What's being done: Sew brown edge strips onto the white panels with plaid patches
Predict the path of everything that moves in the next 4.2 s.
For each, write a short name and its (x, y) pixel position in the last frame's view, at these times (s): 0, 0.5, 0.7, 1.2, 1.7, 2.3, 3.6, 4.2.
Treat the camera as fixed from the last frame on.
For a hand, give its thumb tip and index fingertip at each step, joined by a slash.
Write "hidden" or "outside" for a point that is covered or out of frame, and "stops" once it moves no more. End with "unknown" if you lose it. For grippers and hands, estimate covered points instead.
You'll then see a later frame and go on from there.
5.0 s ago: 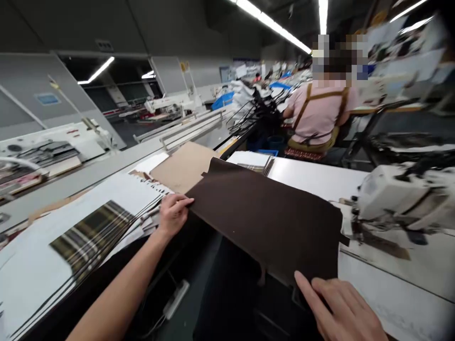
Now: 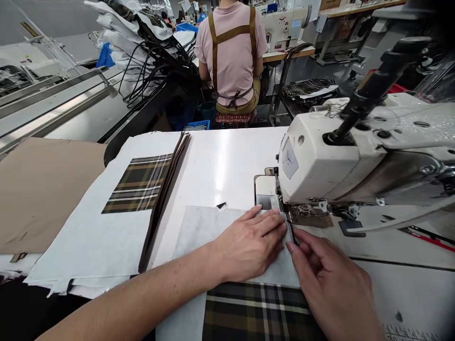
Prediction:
white panel with plaid patch and brown backing: (229, 308) (228, 301) (230, 303) (230, 302) (231, 296) (228, 274) (229, 244) (232, 212)
left hand: (283, 249)/(288, 228) (281, 236)/(284, 218) (284, 235)/(286, 218) (181, 261)/(177, 234) (187, 264)/(185, 235) (190, 242)/(186, 220) (285, 255)/(287, 226) (284, 256)/(286, 228)
right hand: (297, 245)/(294, 235) (291, 234)/(291, 226) (292, 234)/(291, 226) (290, 237)/(291, 228) (291, 236)/(292, 229) stops

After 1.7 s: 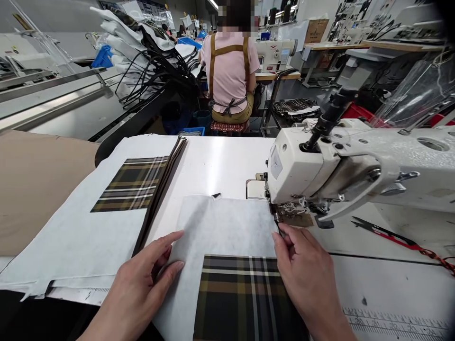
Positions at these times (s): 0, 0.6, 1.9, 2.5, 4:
white panel with plaid patch and brown backing: (222, 289) (220, 268) (221, 242) (225, 212) (226, 176)
left hand: (180, 260)/(179, 234) (184, 239)/(180, 220) (272, 250)/(274, 225) (271, 251)/(273, 227) (273, 246)/(275, 226)

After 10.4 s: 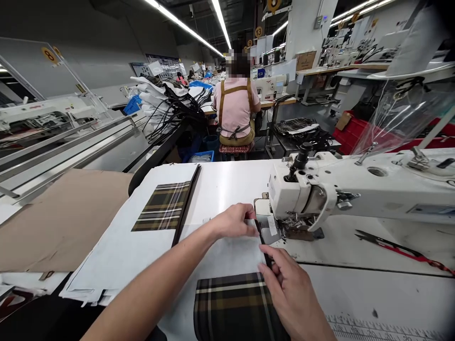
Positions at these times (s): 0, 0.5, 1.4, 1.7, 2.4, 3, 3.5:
white panel with plaid patch and brown backing: (215, 303) (218, 295) (220, 298) (232, 314) (236, 310) (235, 302) (236, 303)
left hand: (262, 238)/(257, 225) (266, 220)/(266, 222) (270, 251)/(274, 238) (278, 254)/(279, 235) (281, 251)/(283, 239) (279, 245)/(282, 233) (278, 243)/(281, 233)
right hand: (264, 265)/(257, 253) (273, 258)/(263, 248) (273, 257)/(268, 249) (289, 276)/(286, 264) (287, 248)/(287, 243) stops

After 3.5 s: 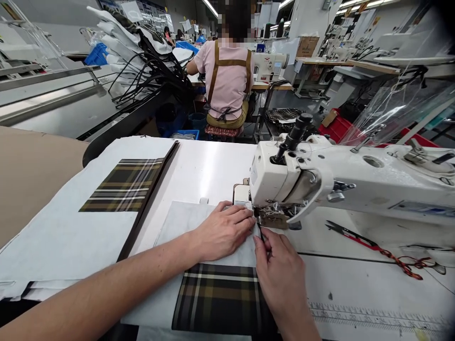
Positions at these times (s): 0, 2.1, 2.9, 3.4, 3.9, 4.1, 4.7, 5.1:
white panel with plaid patch and brown backing: (199, 294) (200, 280) (204, 273) (205, 260) (203, 256) (206, 247) (212, 221) (214, 204)

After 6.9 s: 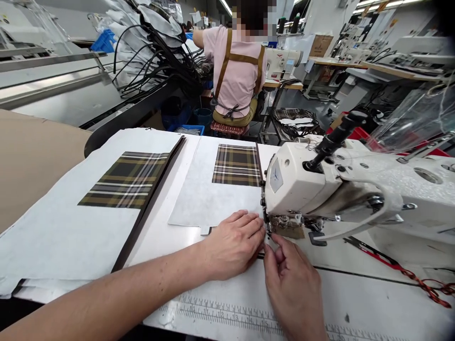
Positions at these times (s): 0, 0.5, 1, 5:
white panel with plaid patch and brown backing: (223, 175) (216, 163) (199, 175) (88, 189)
left hand: (262, 245)/(268, 230) (220, 197)/(220, 196) (198, 144)/(193, 135) (265, 254)/(268, 235)
right hand: (270, 246)/(271, 238) (269, 245)/(268, 237) (224, 208)/(224, 212) (270, 282)/(281, 257)

